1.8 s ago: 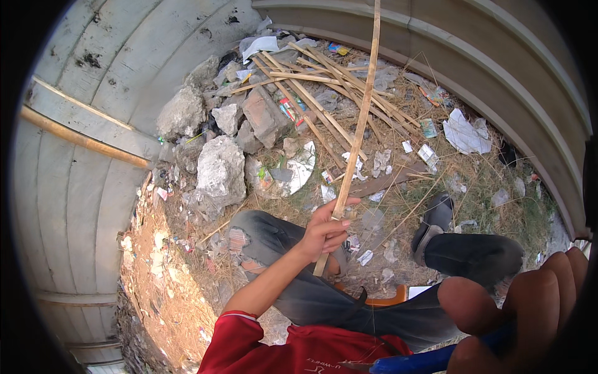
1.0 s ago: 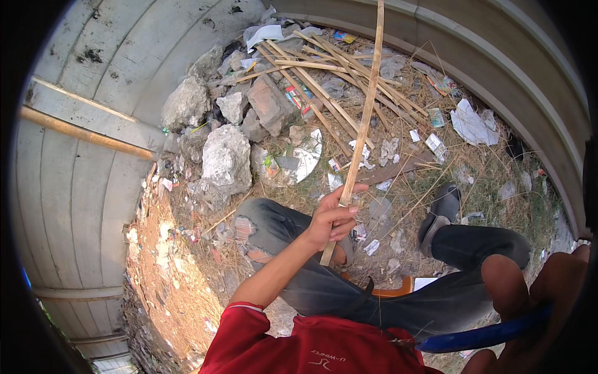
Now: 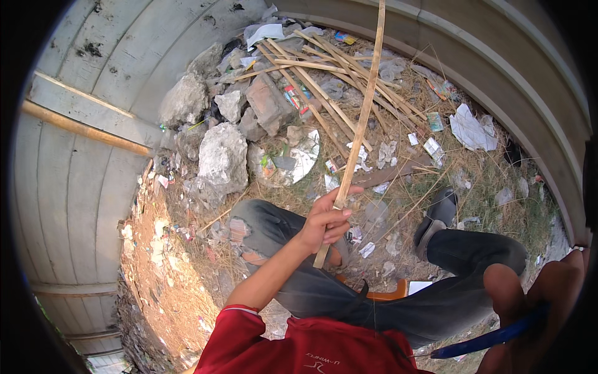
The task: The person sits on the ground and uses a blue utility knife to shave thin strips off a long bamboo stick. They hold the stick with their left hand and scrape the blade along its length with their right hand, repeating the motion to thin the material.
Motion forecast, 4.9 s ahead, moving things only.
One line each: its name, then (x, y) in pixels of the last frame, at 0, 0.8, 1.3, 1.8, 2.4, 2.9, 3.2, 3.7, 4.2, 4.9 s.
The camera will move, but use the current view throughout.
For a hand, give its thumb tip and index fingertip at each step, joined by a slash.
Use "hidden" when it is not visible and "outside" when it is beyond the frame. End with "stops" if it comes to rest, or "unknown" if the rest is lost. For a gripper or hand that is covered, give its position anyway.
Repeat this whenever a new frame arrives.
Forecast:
long bamboo stick: (363, 122) (361, 124) (358, 125) (364, 114) (404, 125) (417, 129) (407, 125) (412, 127) (424, 128) (434, 131)
blue utility knife: (486, 340) (501, 334) (480, 339) (520, 315) (425, 129) (439, 126) (395, 190) (433, 131) (448, 126) (532, 107)
left hand: (349, 213)/(360, 190) (349, 209)/(361, 188) (347, 207)/(359, 186) (349, 211)/(360, 188) (393, 217)/(393, 184) (377, 207)/(378, 180) (374, 203)/(382, 183) (376, 209)/(383, 187) (359, 229)/(368, 209) (325, 269)/(337, 249)
right hand: (496, 280)/(519, 290) (508, 282)/(529, 293) (484, 278)/(505, 293) (512, 258)/(534, 271) (398, 147)/(405, 130) (417, 136)/(426, 129) (392, 201)/(406, 194) (426, 135)/(446, 145) (442, 130)/(456, 139) (522, 103)/(525, 118)

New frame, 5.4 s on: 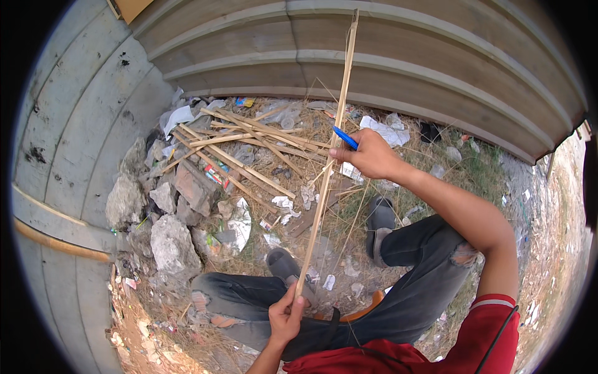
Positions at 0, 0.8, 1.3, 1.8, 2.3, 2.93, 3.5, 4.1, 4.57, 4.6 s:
long bamboo stick: (330, 164) (286, 170) (300, 168) (294, 170) (298, 180) (358, 208) (337, 199) (335, 222) (347, 223) (347, 223)
blue utility knife: (346, 138) (322, 206) (320, 202) (313, 212) (312, 192) (398, 103) (385, 107) (371, 111) (375, 118) (376, 117)
long thin bamboo shaving: hidden hidden hidden hidden hidden (322, 265) (297, 224) (297, 246) (311, 97) (315, 95)
left hand: (300, 298)/(296, 281) (290, 282)/(293, 264) (309, 268)/(304, 251) (304, 268)/(299, 250) (309, 285)/(306, 266) (291, 359)/(294, 345) (276, 356)/(287, 347) (265, 356)/(267, 359) (261, 357)/(261, 363) (261, 357)/(261, 363)
right hand: (332, 151)/(353, 160) (316, 215)/(334, 207) (313, 214)/(337, 207) (310, 226)/(329, 211) (313, 188)/(336, 182) (392, 105)/(406, 108) (361, 97)/(375, 113) (373, 125)/(371, 108) (374, 129)/(378, 126) (374, 127)/(378, 125)

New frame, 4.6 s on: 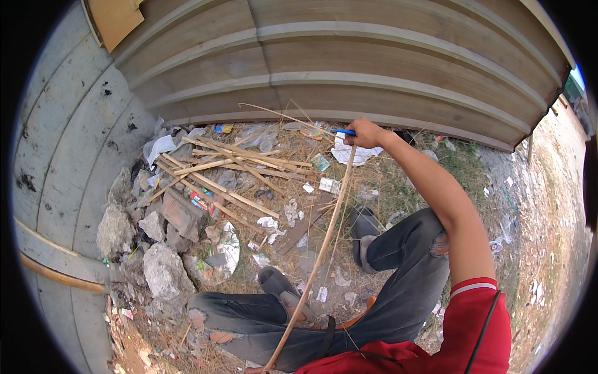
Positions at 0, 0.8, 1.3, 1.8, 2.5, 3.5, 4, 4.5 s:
long bamboo stick: (329, 234) (323, 224) (299, 230) (320, 217) (359, 194) (251, 205) (334, 175) (254, 191)
blue utility knife: (347, 132) (361, 119) (328, 120) (359, 100) (410, 66) (287, 264) (355, 123) (287, 258)
left hand: (264, 372)/outside outside (264, 317)/(253, 301) (315, 297)/(308, 274) (306, 351)/(304, 340) (281, 288)/(278, 268) (311, 333)/(308, 309) (277, 274)/(271, 253)
right hand: (345, 141)/(350, 139) (342, 122)/(345, 128) (307, 125)/(310, 131) (341, 93)/(339, 97) (401, 43)/(385, 47) (287, 274)/(302, 256) (340, 120)/(357, 131) (286, 266)/(302, 250)

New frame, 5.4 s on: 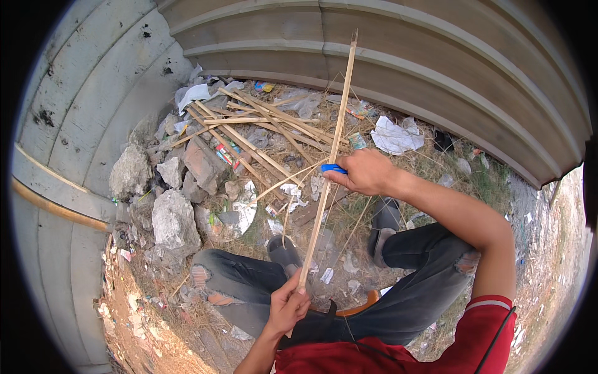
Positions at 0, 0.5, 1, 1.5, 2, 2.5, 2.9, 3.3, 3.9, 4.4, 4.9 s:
long bamboo stick: (329, 178) (322, 171) (345, 189) (346, 212) (344, 201) (345, 186) (295, 170) (271, 161) (308, 167) (307, 168) (355, 203)
blue utility knife: (334, 169) (343, 152) (391, 99) (403, 105) (405, 103) (381, 110) (324, 185) (310, 226) (325, 173) (324, 166) (405, 101)
left hand: (303, 291)/(305, 268) (290, 299)/(291, 276) (283, 330)/(288, 311) (268, 347)/(278, 335) (272, 345)/(276, 329) (287, 335)/(287, 315) (303, 275)/(289, 252) (296, 246)/(279, 223) (313, 271)/(304, 248) (306, 273)/(296, 249) (296, 338)/(295, 322)
right hand: (331, 169)/(350, 170) (338, 159)/(354, 160) (384, 101)/(394, 113) (399, 107)/(412, 115) (390, 98)/(391, 113) (358, 120)/(361, 126) (312, 202)/(334, 193) (305, 239)/(322, 225) (316, 178)/(338, 179) (315, 172)/(336, 168) (401, 96)/(414, 110)

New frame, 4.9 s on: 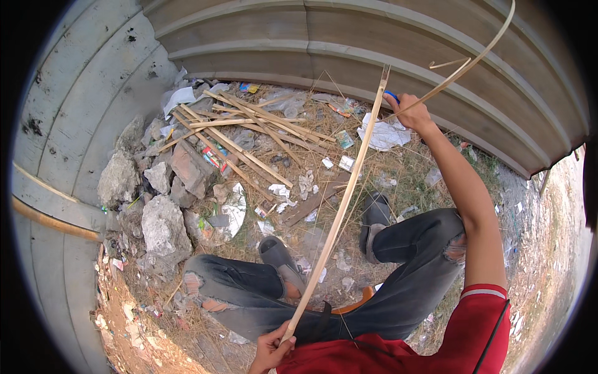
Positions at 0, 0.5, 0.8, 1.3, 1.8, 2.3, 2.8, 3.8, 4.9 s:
long bamboo stick: (346, 201) (301, 186) (309, 173) (304, 164) (287, 157) (269, 147) (374, 148) (284, 158) (336, 202)
blue utility knife: (392, 97) (397, 101) (356, 109) (328, 139) (303, 187) (297, 213) (358, 94) (304, 172) (380, 100)
left hand: (294, 339)/(292, 323) (271, 344)/(273, 328) (286, 329)/(280, 313) (295, 304)/(285, 285) (305, 244)/(288, 224) (293, 236)/(275, 216) (327, 296)/(320, 275) (303, 264)/(295, 243) (276, 350)/(282, 336)
right hand: (388, 92)/(401, 107) (383, 102)/(391, 114) (336, 111)/(337, 127) (306, 167)/(312, 158) (298, 217)/(301, 199) (295, 225)/(309, 207) (353, 96)/(364, 112) (298, 177)/(322, 172) (374, 103)/(388, 108)

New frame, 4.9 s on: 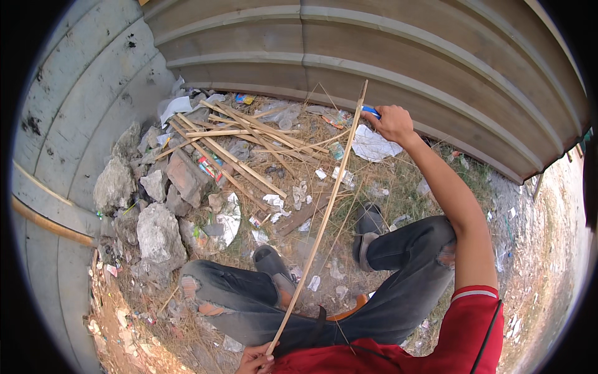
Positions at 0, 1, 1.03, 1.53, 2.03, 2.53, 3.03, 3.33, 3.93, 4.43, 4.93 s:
long bamboo stick: (329, 210) (325, 206) (326, 206) (336, 215) (290, 203) (276, 171) (278, 168) (298, 188) (275, 161) (309, 173) (348, 233)
blue utility knife: (371, 111) (378, 99) (377, 99) (387, 96) (362, 121) (298, 237) (297, 226) (313, 136) (303, 218) (324, 142) (399, 107)
curled thin bamboo shaving: hidden (389, 64) (388, 64) (404, 46) (396, 95) hidden hidden hidden hidden hidden hidden
left hand: (272, 356)/(277, 342) (263, 357)/(270, 344) (263, 357)/(271, 344) (265, 358)/(272, 347) (271, 323)/(282, 308) (279, 253)/(288, 236) (287, 255)/(291, 237) (299, 280)/(304, 260) (284, 245)/(287, 224) (304, 282)/(302, 261) (266, 365)/(271, 352)
right hand: (364, 114)/(379, 119) (359, 106)/(366, 98) (358, 107)/(366, 99) (372, 98)/(375, 103) (350, 126)/(365, 125) (295, 246)/(308, 234) (293, 239)/(307, 228) (308, 148)/(324, 153) (302, 225)/(317, 214) (320, 143)/(331, 145) (396, 106)/(404, 116)

